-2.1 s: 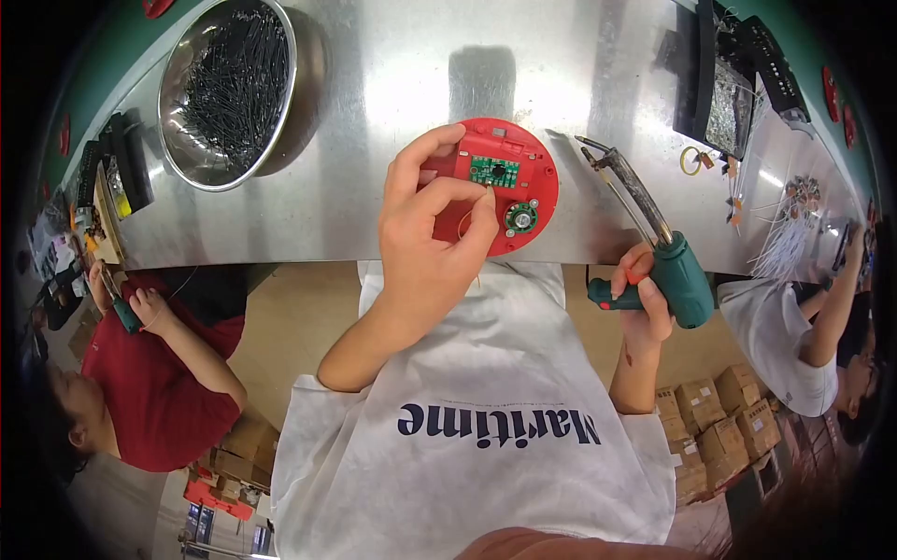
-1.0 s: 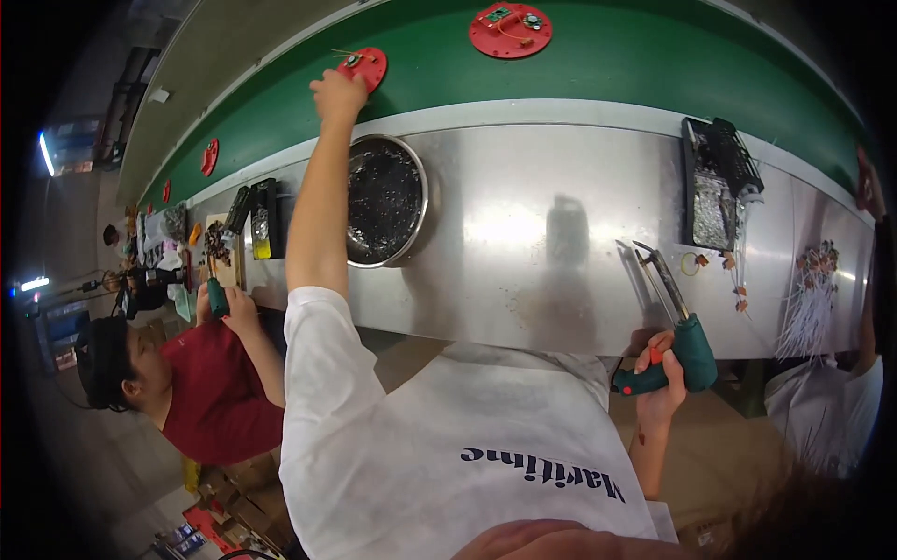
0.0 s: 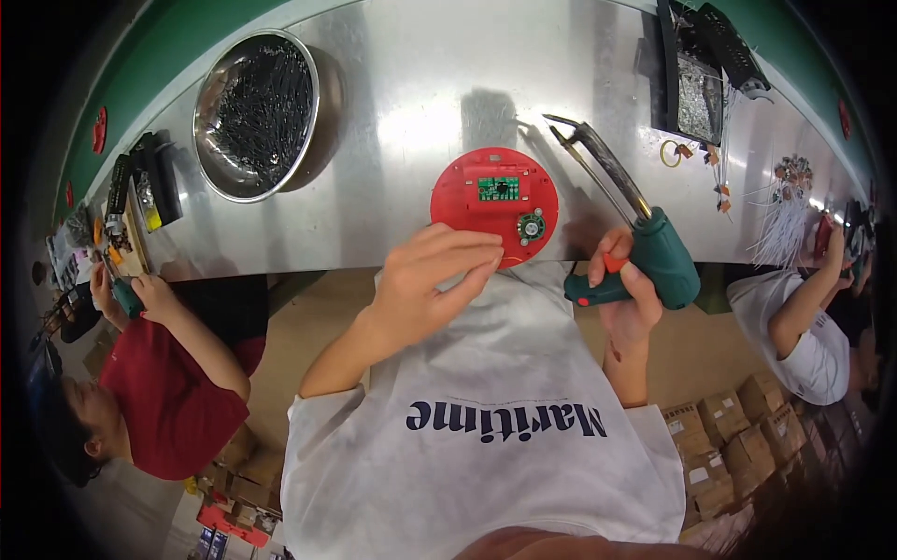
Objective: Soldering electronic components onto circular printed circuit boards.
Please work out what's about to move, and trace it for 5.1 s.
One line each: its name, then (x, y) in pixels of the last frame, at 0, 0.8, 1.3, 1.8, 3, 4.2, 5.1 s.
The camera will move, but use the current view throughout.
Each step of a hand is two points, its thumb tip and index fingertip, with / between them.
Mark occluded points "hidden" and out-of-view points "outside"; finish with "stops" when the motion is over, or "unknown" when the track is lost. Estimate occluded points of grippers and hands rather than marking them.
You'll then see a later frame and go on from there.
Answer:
green soldering gun: (663, 259) (615, 230) (616, 224) (613, 228) (605, 212) (613, 221) (615, 214)
left hand: (483, 271)/(497, 248) (521, 266)/(526, 254) (341, 159)/(335, 150) (240, 100)/(234, 99) (489, 254)/(490, 252) (514, 263)/(519, 252) (511, 255)/(519, 244)
right hand: (628, 268)/(616, 246) (543, 248)/(561, 222) (547, 253)/(565, 217) (546, 261)/(563, 224) (532, 247)/(551, 209) (543, 249)/(559, 218) (550, 238)/(559, 212)

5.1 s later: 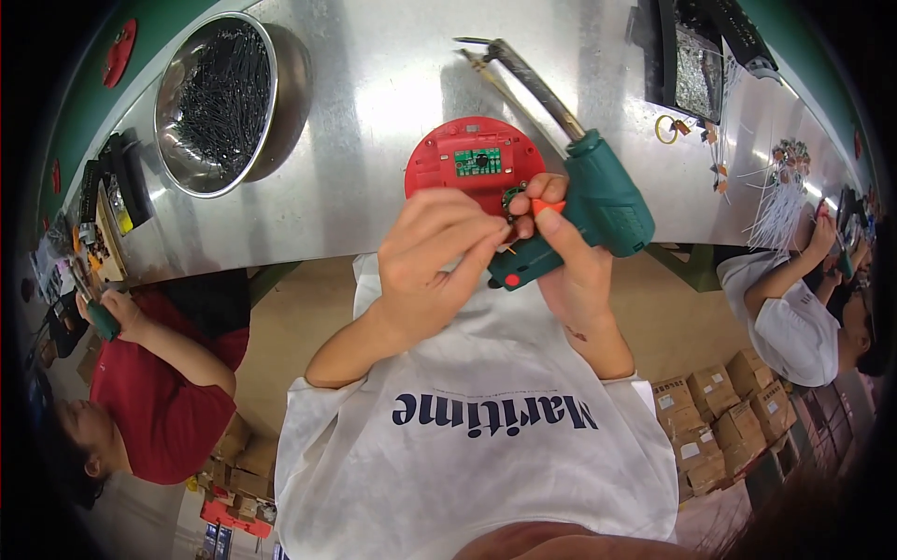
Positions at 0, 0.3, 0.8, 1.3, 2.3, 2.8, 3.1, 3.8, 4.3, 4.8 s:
green soldering gun: (607, 193) (644, 223) (652, 262) (653, 260) (671, 257) (675, 248) (676, 247) (676, 245) (658, 250) (628, 235)
red disc with circuit board: (119, 52) (119, 52) (119, 52) (119, 52) (119, 52) (119, 52) (119, 52) outside (450, 180) (450, 183)
left hand: (493, 239)/(502, 227) (474, 199)/(474, 192) (475, 196)/(473, 192) (475, 194)/(473, 192) (476, 191)/(474, 188) (460, 192)/(460, 170) (447, 184)/(463, 120) outside (394, 217)/(406, 172) (454, 239)/(463, 228)
right hand: (535, 220)/(545, 191) (590, 239)/(588, 216) (600, 273)/(604, 240) (606, 273)/(603, 259) (624, 275)/(616, 243) (642, 257)/(631, 232) (648, 252)/(636, 231) (650, 245)/(637, 228) (619, 263)/(610, 230) (578, 248)/(567, 212)

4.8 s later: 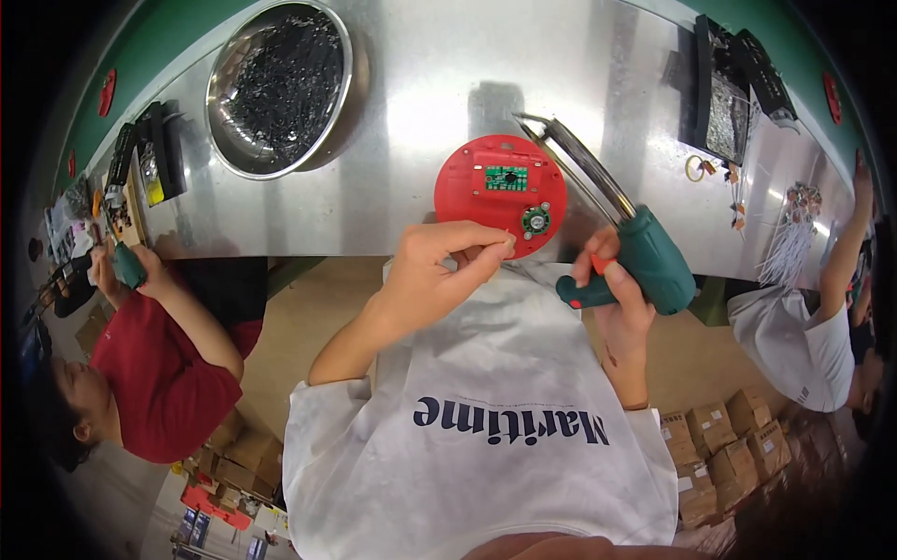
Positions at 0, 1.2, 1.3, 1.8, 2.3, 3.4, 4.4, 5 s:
green soldering gun: (655, 260) (623, 241) (621, 241) (618, 241) (622, 238) (625, 220) (616, 219) (656, 232)
left hand: (494, 251)/(503, 241) (343, 145)/(335, 135) (283, 114)/(274, 109) (285, 104)/(282, 107) (278, 117)/(272, 113) (524, 258)/(528, 246) (519, 256)/(525, 247) (497, 217)/(498, 208)
right hand: (609, 268)/(601, 235) (551, 245)/(569, 234) (550, 248)/(569, 236) (551, 254)/(567, 233) (552, 252)/(572, 225) (544, 248)/(568, 213) (541, 243)/(559, 212) (589, 241)/(598, 218)

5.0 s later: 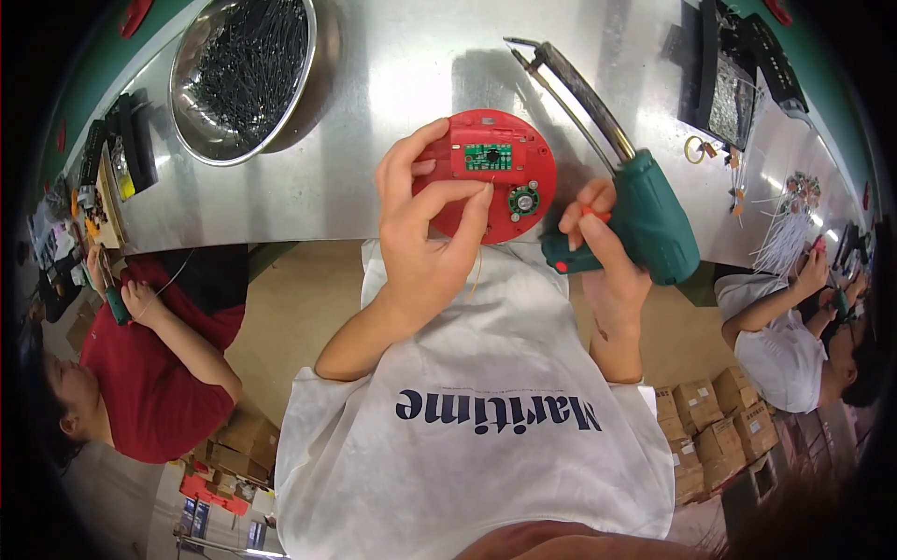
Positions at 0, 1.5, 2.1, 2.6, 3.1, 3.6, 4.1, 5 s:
green soldering gun: (653, 217) (657, 279) (653, 290) (671, 271) (675, 264) (747, 263) (732, 277) (682, 261)
red disc with circuit board: (485, 176) (482, 172) (483, 170) (482, 170) (494, 164) (559, 172) hidden hidden
red disc with circuit board: (136, 14) (136, 14) (136, 14) (136, 14) (136, 14) (136, 14) hidden (514, 174)
left hand: (481, 196)/(482, 186) (483, 192)/(483, 187) (482, 189)/(483, 185) (482, 191)/(480, 189) (479, 192)/(478, 183) (450, 179)/(471, 108) outside (463, 191)/(512, 157)
right hand: (580, 223)/(591, 199) (603, 283)/(606, 265) (598, 289)/(611, 277) (632, 289)/(622, 252) (637, 276)/(631, 224) (727, 261)/(727, 245) (710, 259)/(708, 239) (643, 261)/(642, 230)

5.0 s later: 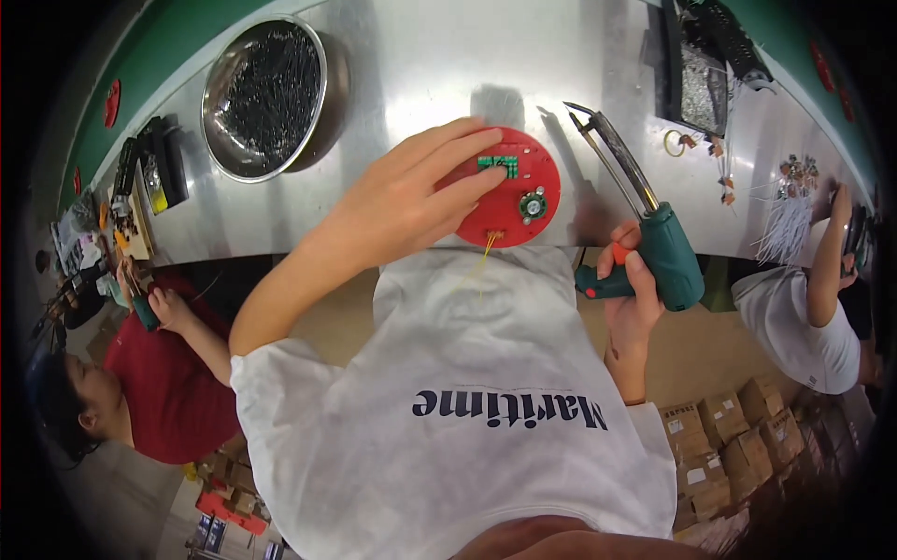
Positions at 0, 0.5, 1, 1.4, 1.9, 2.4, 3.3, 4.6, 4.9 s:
green soldering gun: (670, 256) (641, 250) (605, 221) (602, 217) (597, 218) (600, 214) (602, 198) stops
left hand: (459, 207)/(498, 173) (477, 259)/(487, 247) (491, 248)/(501, 237) (506, 254)/(512, 241) (236, 94)/(231, 90) (228, 105)/(226, 101) (497, 242)/(512, 222) (515, 240)/(520, 230) (516, 243)/(519, 231)
right hand: (631, 260)/(629, 231) (596, 258)/(590, 235) (533, 242)/(549, 203) (534, 231)/(548, 202) (530, 239)/(546, 211) (534, 239)/(551, 208) (529, 229)/(550, 195) (532, 214)/(542, 191) (536, 218)/(546, 196)

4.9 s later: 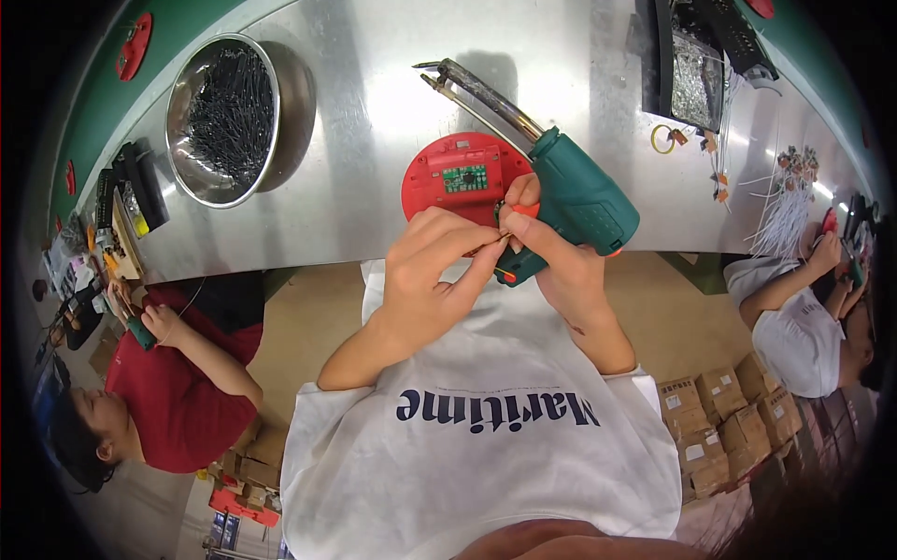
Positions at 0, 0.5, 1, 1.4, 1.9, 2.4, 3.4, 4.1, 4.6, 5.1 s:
green soldering gun: (582, 192) (585, 193) (622, 207) (637, 265) (640, 286) (640, 283) (633, 299) (664, 269) (675, 265) (672, 254)
red disc with circuit board: (467, 190) (467, 190) (473, 188) (477, 185) (476, 182) (476, 183) (478, 185) (478, 185) (477, 190) outside
red disc with circuit board: (133, 46) (133, 46) (133, 46) (133, 46) (133, 46) (133, 46) (133, 46) (133, 46) (133, 46) outside
left hand: (494, 246)/(495, 235) (484, 247)/(487, 233) (475, 216)/(477, 207) (472, 198)/(471, 195) (469, 194)/(469, 193) (472, 197)/(467, 194) (473, 196)/(466, 193) (471, 198)/(466, 194) (450, 188)/(463, 128) outside
right hand: (513, 221)/(524, 197) (508, 229)/(525, 194) (557, 228)/(564, 200) (582, 271)/(586, 250) (584, 297)/(588, 278) (589, 292)/(589, 275) (582, 292)/(590, 281) (621, 277)/(615, 250) (639, 265)/(633, 239) (641, 250)/(636, 230)

